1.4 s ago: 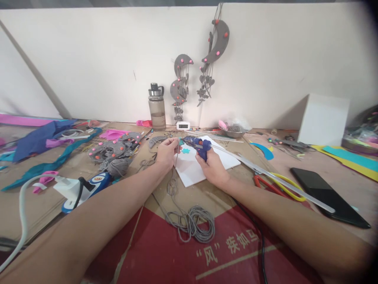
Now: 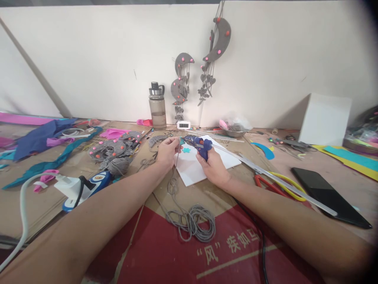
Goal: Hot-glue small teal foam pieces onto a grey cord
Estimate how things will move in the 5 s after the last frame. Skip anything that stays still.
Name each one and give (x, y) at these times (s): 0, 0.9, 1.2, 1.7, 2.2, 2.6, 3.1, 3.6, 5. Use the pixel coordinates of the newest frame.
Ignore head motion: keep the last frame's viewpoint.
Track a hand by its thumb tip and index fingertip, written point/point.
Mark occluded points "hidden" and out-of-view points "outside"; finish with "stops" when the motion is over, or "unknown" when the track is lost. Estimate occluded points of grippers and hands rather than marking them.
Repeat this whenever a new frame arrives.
blue hot glue gun: (201, 146) (213, 138) (214, 142) (223, 147) stops
small teal foam piece: (182, 141) (183, 141) (186, 142) (190, 145) (194, 146) stops
left hand: (181, 139)/(180, 141) (182, 139)/(180, 140) (184, 140)/(183, 141) (190, 146)/(192, 145) (192, 146)/(192, 146) (195, 147)/(193, 147) stops
right hand: (198, 155)/(198, 149) (209, 142)/(210, 143) (210, 147)/(218, 153) (193, 151)/(199, 147) unknown

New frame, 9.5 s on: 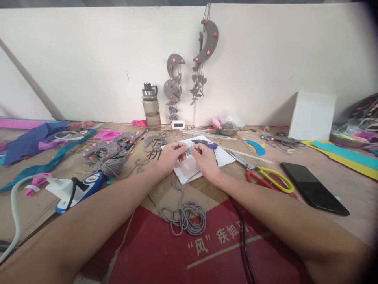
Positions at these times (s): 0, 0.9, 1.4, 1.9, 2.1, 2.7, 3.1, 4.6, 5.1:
blue hot glue gun: (211, 146) (211, 146) (211, 146) (211, 146) (211, 146) (211, 146) (211, 146) (211, 146) (208, 135)
small teal foam piece: (188, 152) (191, 150) (186, 147) (175, 139) (172, 139) (170, 136) (180, 137) (172, 140) (174, 140)
left hand: (189, 146)/(188, 151) (191, 148)/(190, 149) (185, 144)/(183, 146) (174, 137)/(172, 140) (171, 136)/(169, 139) (170, 134)/(168, 137) (177, 136)/(177, 137) (170, 137)/(168, 140) (172, 138)/(173, 141)
right hand: (191, 149)/(191, 152) (193, 148)/(193, 151) (190, 150)/(193, 146) (188, 146)/(185, 149) (186, 142)/(184, 147) (179, 163)/(188, 171) (183, 147)/(183, 146) (186, 149)/(185, 150) unknown

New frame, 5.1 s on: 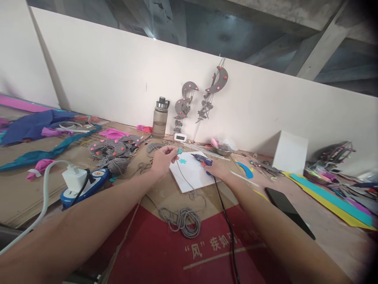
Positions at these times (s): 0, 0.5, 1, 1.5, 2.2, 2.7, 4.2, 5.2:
blue hot glue gun: (213, 152) (211, 144) (201, 152) (198, 154) stops

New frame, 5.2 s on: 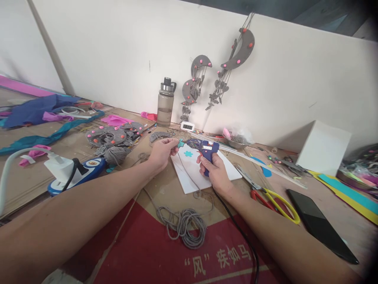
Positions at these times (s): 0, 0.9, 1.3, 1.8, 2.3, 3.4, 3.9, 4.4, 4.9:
blue hot glue gun: (207, 148) (207, 148) (208, 148) (207, 149) (208, 149) hidden hidden (219, 162) (219, 162)
small teal foam piece: (181, 144) (182, 144) (183, 144) (183, 144) (184, 145) (182, 141) (187, 142) stops

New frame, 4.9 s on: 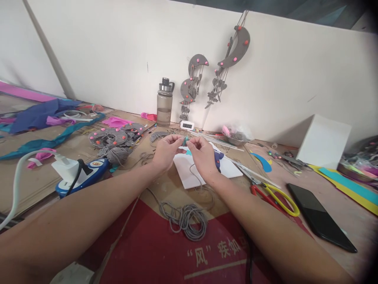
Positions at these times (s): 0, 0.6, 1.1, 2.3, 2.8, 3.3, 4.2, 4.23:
left hand: (186, 139)/(184, 141) (187, 141)/(185, 142) (189, 141)/(189, 143) (191, 143)/(189, 144) (187, 142)/(184, 144) (189, 144)/(186, 145) stops

